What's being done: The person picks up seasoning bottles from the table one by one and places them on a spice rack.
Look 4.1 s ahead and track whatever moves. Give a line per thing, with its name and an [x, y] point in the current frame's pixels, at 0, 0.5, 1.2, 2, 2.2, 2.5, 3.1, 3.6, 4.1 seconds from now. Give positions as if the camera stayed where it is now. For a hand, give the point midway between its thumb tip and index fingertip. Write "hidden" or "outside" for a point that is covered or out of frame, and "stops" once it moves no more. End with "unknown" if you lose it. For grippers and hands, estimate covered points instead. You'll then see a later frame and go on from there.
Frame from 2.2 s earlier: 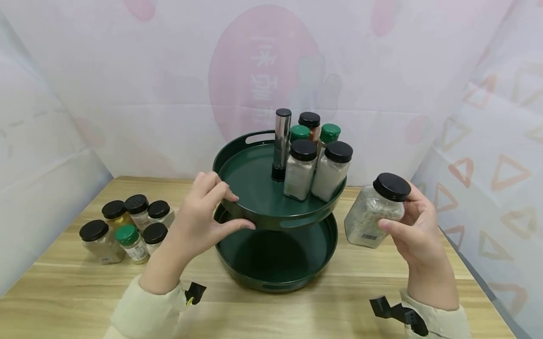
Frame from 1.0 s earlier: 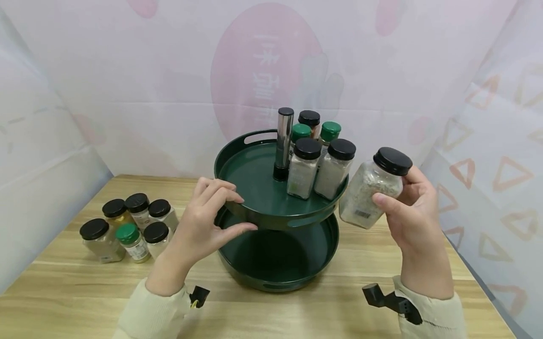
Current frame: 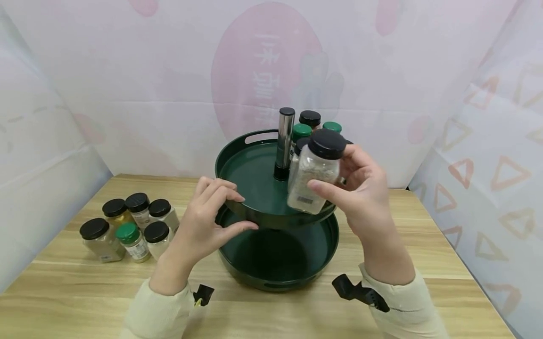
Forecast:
large square jar with black lid: [316, 172] [295, 173] [286, 179] stops
right hand: [311, 168] [291, 170] [281, 183] [287, 183] [309, 178] [340, 180] [369, 185] [344, 202] [330, 216]

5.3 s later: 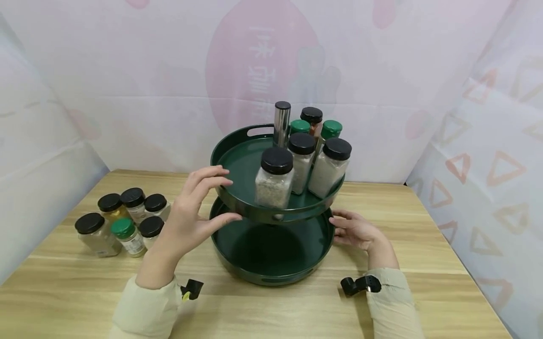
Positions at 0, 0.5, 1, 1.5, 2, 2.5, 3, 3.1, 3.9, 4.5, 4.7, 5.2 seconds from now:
small square spice bottle with black lid: [152, 232] [152, 232] [152, 232] [152, 232] [165, 238] [172, 238] [175, 237] [176, 237] [175, 225] [197, 219] [204, 219] [225, 221]
left hand: [228, 199] [162, 194] [161, 219] [162, 225] [163, 231] [167, 233] [171, 232] [171, 233] [169, 221] [191, 218] [199, 219] [220, 219]
right hand: [323, 215] [321, 215] [322, 215] [322, 215] [323, 215] [323, 215] [323, 215] [323, 215] [323, 215] [321, 224] stops

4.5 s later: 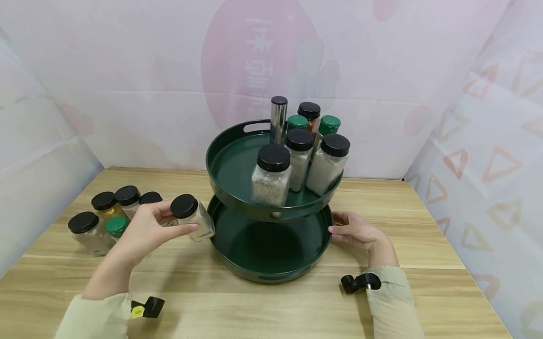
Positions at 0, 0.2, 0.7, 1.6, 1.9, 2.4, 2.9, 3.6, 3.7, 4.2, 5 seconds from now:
small square spice bottle with black lid: [193, 218] [200, 218] [221, 219] [264, 249] [269, 251] [280, 251] [290, 251] stops
left hand: [188, 217] [196, 217] [217, 217] [261, 251] [266, 254] [276, 256] [287, 255] [286, 256] [286, 257] [268, 241] [155, 189]

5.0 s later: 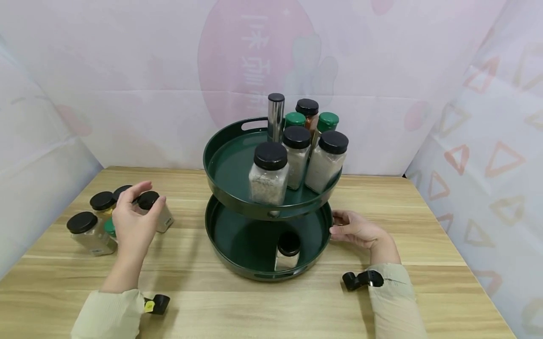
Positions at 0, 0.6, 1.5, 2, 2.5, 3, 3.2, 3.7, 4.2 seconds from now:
small square spice bottle with black lid: [157, 212] [156, 210] [167, 210] [171, 210] [168, 202] [173, 200] [177, 199] [194, 207] [225, 217]
left hand: [153, 189] [150, 196] [161, 208] [167, 207] [164, 199] [168, 198] [172, 200] [188, 206] [221, 216]

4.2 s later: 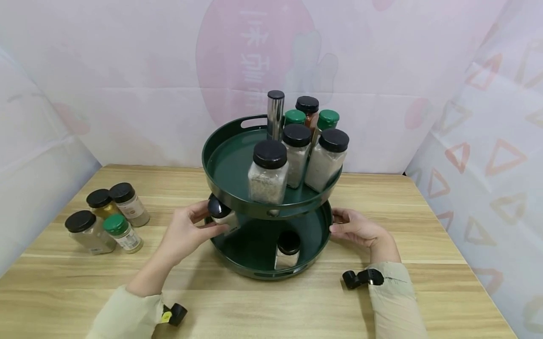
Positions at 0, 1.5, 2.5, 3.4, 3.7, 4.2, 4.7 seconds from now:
small square spice bottle with black lid: [224, 216] [265, 247] [276, 252] stops
left hand: [220, 215] [260, 247] [270, 255] [218, 218] [170, 196] [124, 195] [118, 206]

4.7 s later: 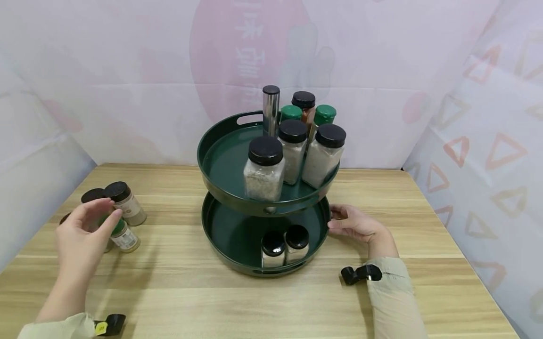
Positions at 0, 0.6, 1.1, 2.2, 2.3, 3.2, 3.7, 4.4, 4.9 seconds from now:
small spice bottle with green lid: [123, 235] [120, 233] [120, 233] [145, 222] [148, 221] [192, 218] [224, 230] [243, 242] [249, 247]
left hand: [113, 206] [117, 223] [122, 227] [145, 217] [149, 216] [193, 216] [226, 230] [244, 243] [250, 252]

